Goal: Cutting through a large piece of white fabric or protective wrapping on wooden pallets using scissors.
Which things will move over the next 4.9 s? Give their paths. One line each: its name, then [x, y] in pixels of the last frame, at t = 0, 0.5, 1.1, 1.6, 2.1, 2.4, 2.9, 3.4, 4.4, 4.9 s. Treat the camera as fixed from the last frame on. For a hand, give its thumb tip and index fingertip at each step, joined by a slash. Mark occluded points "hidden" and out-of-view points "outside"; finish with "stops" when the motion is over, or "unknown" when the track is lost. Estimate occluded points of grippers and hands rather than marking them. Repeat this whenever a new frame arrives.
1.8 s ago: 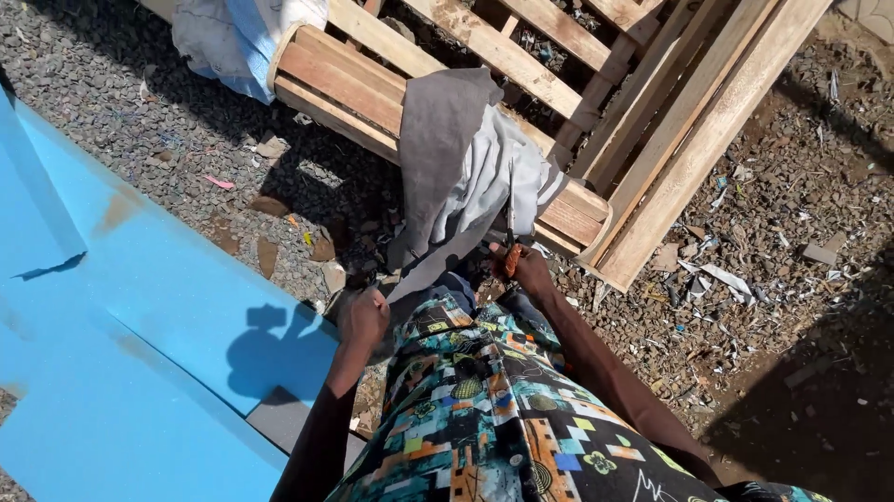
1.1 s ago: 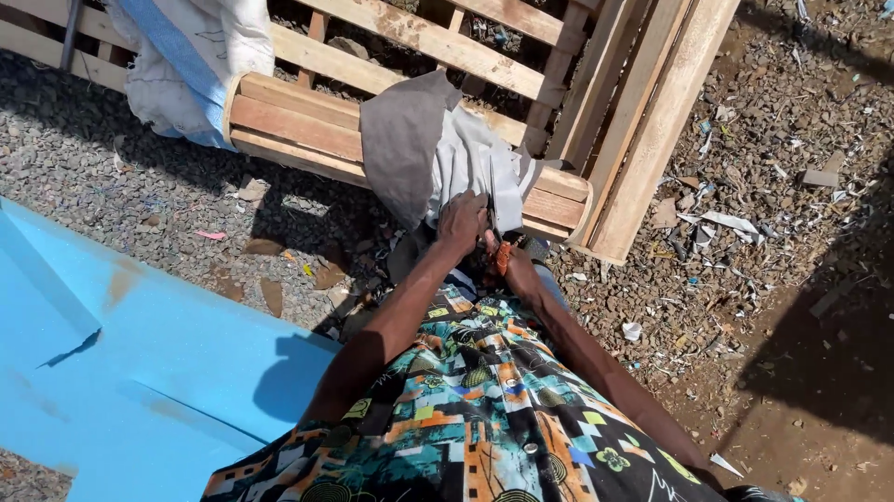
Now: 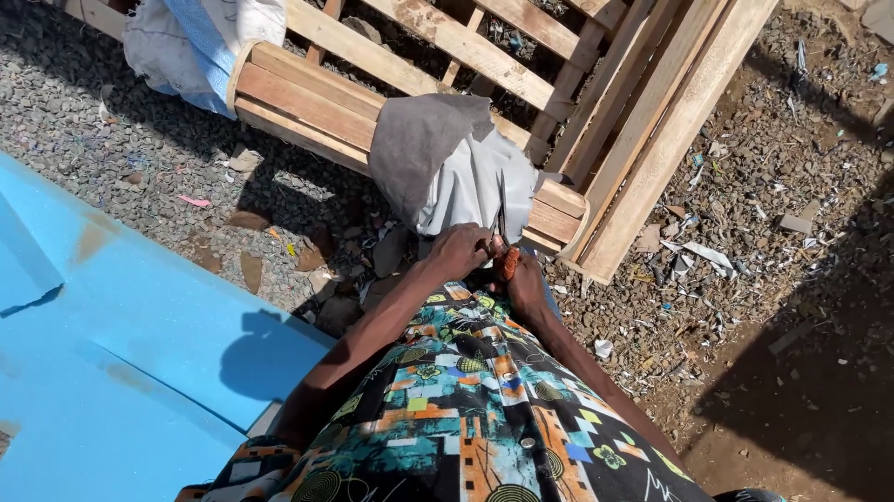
orange-handled scissors: [506, 240] [504, 238] [507, 230] [509, 225] [512, 219] [509, 237] [515, 234] [518, 236] [525, 232] [536, 226]
large gray and white fabric: [450, 167] [453, 173] [459, 176] [457, 179] [457, 179] [457, 181] [464, 179] [412, 172] [446, 148] [437, 151]
left hand: [489, 243]/[488, 240] [488, 259]/[471, 261] [481, 279]/[462, 279] [469, 286]/[454, 284] [469, 289]/[452, 286] [468, 226]/[458, 233] [429, 134]/[431, 131] [274, 115]/[252, 109] [458, 33]/[437, 20] [510, 202]/[497, 192]
right hand: [501, 255]/[494, 280] [492, 250]/[488, 278] [496, 240]/[486, 272] [492, 229]/[491, 269] [496, 219]/[494, 261] [496, 242]/[488, 269] [503, 251]/[501, 266] [503, 239]/[509, 265] [520, 245]/[517, 267] [528, 240]/[533, 263]

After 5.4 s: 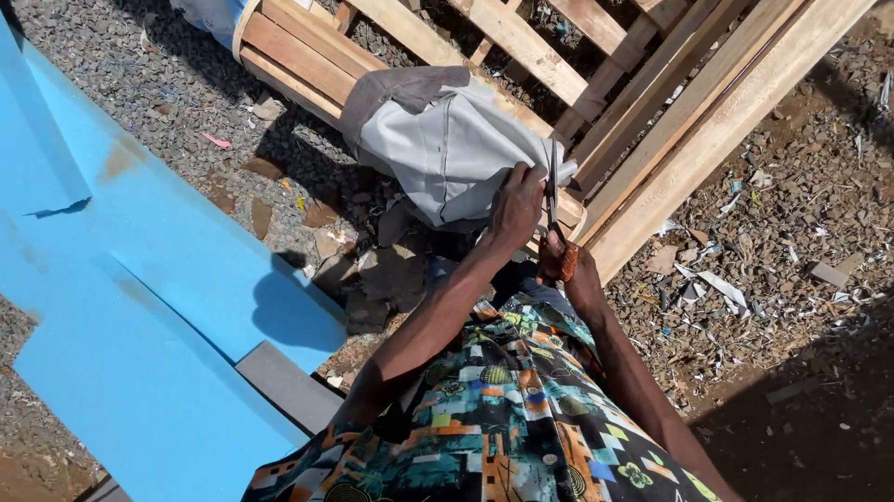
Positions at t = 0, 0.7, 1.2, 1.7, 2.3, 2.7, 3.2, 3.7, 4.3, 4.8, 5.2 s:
orange-handled scissors: [555, 224] [568, 255] [558, 245] [556, 236] [559, 210] [558, 197] [560, 193] [567, 171] [576, 183] [574, 201] [567, 182]
large gray and white fabric: [447, 146] [468, 160] [471, 159] [468, 166] [480, 169] [480, 172] [485, 171] [492, 166] [515, 162] [514, 171] [505, 187]
left hand: [541, 182]/[547, 172] [539, 227]/[539, 225] [528, 232]/[532, 230] [518, 247]/[519, 241] [522, 253]/[525, 249] [522, 268]/[521, 263] [521, 280]/[520, 276] [522, 283]/[519, 277] [513, 167]/[496, 151] [527, 109]/[521, 123] [515, 130]/[518, 133]
right hand: [546, 233]/[545, 265] [563, 279]/[557, 300] [554, 268]/[553, 291] [549, 248]/[553, 271] [552, 224]/[556, 255] [548, 210]/[556, 246] [549, 200]/[555, 231] [556, 176]/[551, 205] [562, 192]/[568, 217] [566, 219]/[570, 225] [559, 205]/[574, 220]

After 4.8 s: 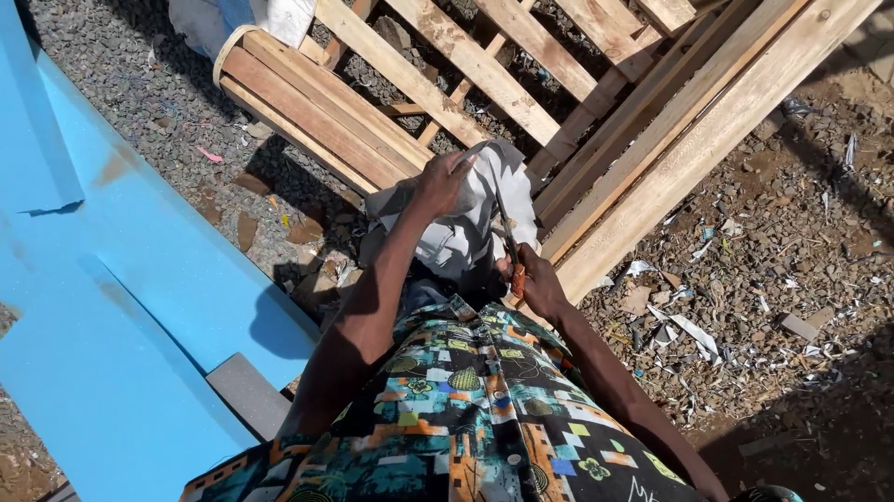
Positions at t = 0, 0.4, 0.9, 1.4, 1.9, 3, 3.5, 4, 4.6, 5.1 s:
orange-handled scissors: [511, 247] [506, 229] [503, 221] [504, 221] [509, 222] [476, 238] [470, 235] [463, 229] [526, 108] [495, 331]
large gray and white fabric: [464, 213] [459, 227] [458, 226] [454, 221] [452, 233] [440, 151] [455, 179] [465, 156] [378, 111] [379, 108]
left hand: [475, 158]/[474, 169] [468, 175]/[474, 177] [473, 188]/[466, 172] [463, 175]/[457, 155] [492, 194]/[493, 215] [445, 49]/[459, 18] [472, 77]/[534, 81] [381, 239]/[375, 210] [294, 47]/[299, 62] [361, 183]/[350, 182]
right hand: [500, 264]/[509, 269] [497, 250]/[514, 265] [495, 238]/[510, 252] [512, 227]/[500, 258] [497, 238]/[515, 274] [448, 254]/[472, 238] [418, 243]/[453, 216] [432, 200]/[450, 214] [491, 112]/[504, 123] [477, 340]/[485, 335]

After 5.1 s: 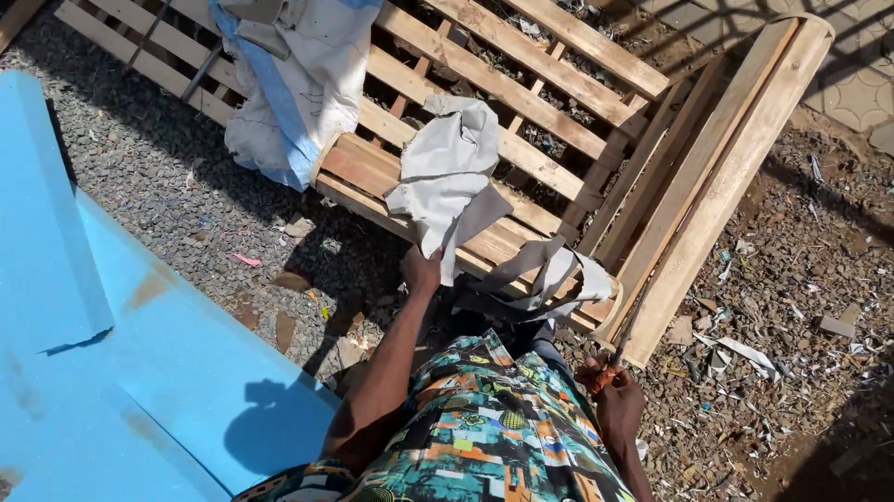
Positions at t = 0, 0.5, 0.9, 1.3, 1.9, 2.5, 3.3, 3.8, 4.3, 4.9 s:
orange-handled scissors: [615, 358] [543, 256] [568, 279] [640, 250] [553, 319] [579, 352] [571, 380] [551, 393] [552, 388] [543, 362]
large gray and white fabric: [450, 179] [495, 215] [494, 222] [534, 207] [496, 247] [502, 244] [509, 245] [500, 248] [506, 249] [520, 267]
left hand: [440, 247]/[426, 249] [515, 302]/[502, 335] [480, 264]/[453, 268] [494, 185]/[476, 195] [496, 288]/[464, 289] [518, 332]/[518, 324] [541, 347]/[517, 332] [492, 328]/[467, 328] [510, 333]/[482, 331] [520, 346]/[500, 336]
right hand: [601, 371]/[602, 366] [528, 290]/[535, 289] [541, 300]/[547, 308] [606, 254]/[613, 267] [539, 339]/[544, 352] [564, 373]/[582, 389] [581, 405]/[585, 425] [564, 408]/[564, 438] [558, 405]/[564, 444] [538, 369]/[546, 403]

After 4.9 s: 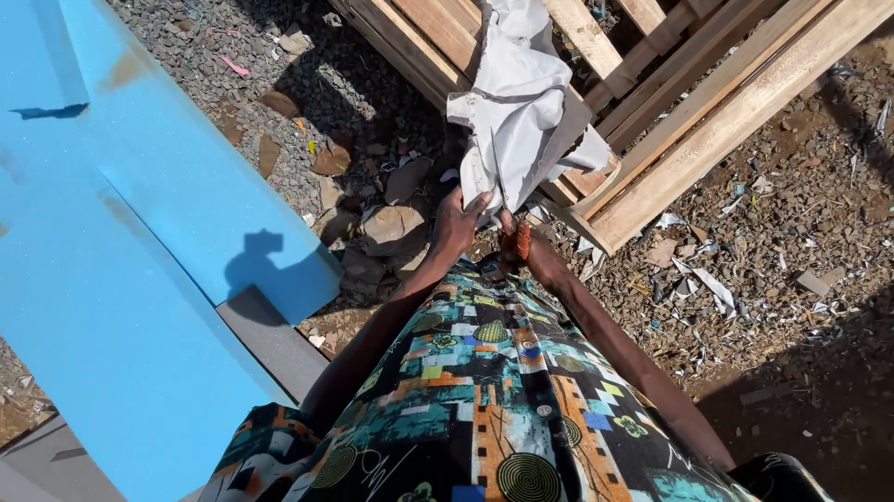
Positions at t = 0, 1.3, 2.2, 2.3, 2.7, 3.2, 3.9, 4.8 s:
orange-handled scissors: [510, 218] [504, 175] [489, 137] [488, 131] [494, 118] [486, 115] [488, 78] [490, 84]
large gray and white fabric: [515, 109] [517, 88] [512, 95] [511, 87] [512, 79] [510, 75] [512, 85] [520, 101]
left hand: [492, 193]/[476, 185] [477, 201]/[466, 185] [444, 200]/[447, 191] [445, 198]/[444, 181] [438, 191]/[433, 170] [409, 188]/[415, 182] [389, 192]/[391, 182] [368, 227]/[346, 224]
right hand: [503, 220]/[502, 259] [498, 184]/[495, 222] [472, 137]/[465, 186] [481, 154]/[474, 179] [482, 124]/[476, 166] [485, 140]/[471, 164] [476, 79]/[480, 126] [481, 89]/[486, 127]

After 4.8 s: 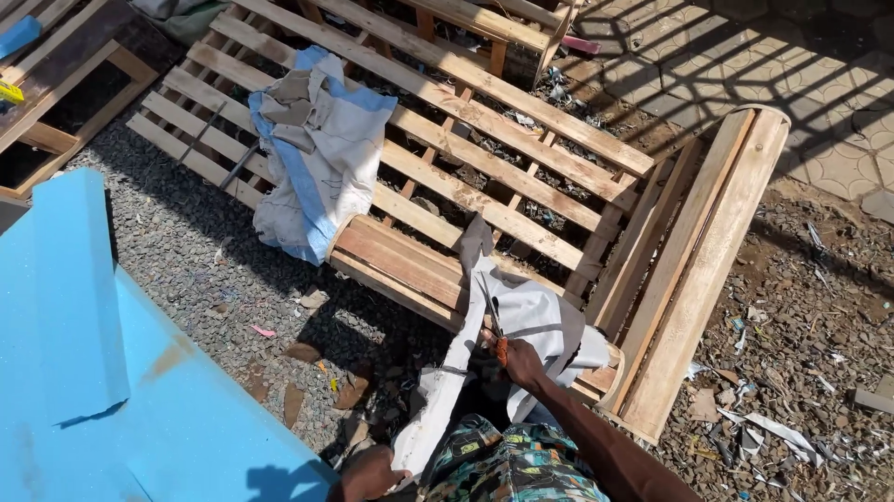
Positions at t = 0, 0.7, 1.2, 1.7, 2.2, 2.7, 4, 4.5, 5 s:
orange-handled scissors: [496, 328] [500, 334] [498, 327] [486, 323] [480, 327] [476, 343] [476, 335] [485, 356] [486, 334]
large gray and white fabric: [520, 318] [532, 320] [526, 320] [523, 319] [523, 322] [521, 314] [481, 279] [488, 282] [494, 298]
left hand: [410, 476]/[388, 478] [481, 301]/[468, 303] [475, 308]/[473, 321] [476, 318]/[462, 327] [454, 341]/[458, 333] [474, 295]/[468, 290] [362, 223]/[352, 221] [468, 293]/[456, 310] [462, 307]/[461, 310]
right hand: [490, 335]/[503, 362] [503, 355]/[505, 370] [489, 345]/[495, 373] [478, 337]/[478, 364] [475, 345]/[476, 375] [470, 354]/[472, 377] [467, 350]/[473, 366] [471, 362]/[476, 377] [484, 342]/[495, 374]

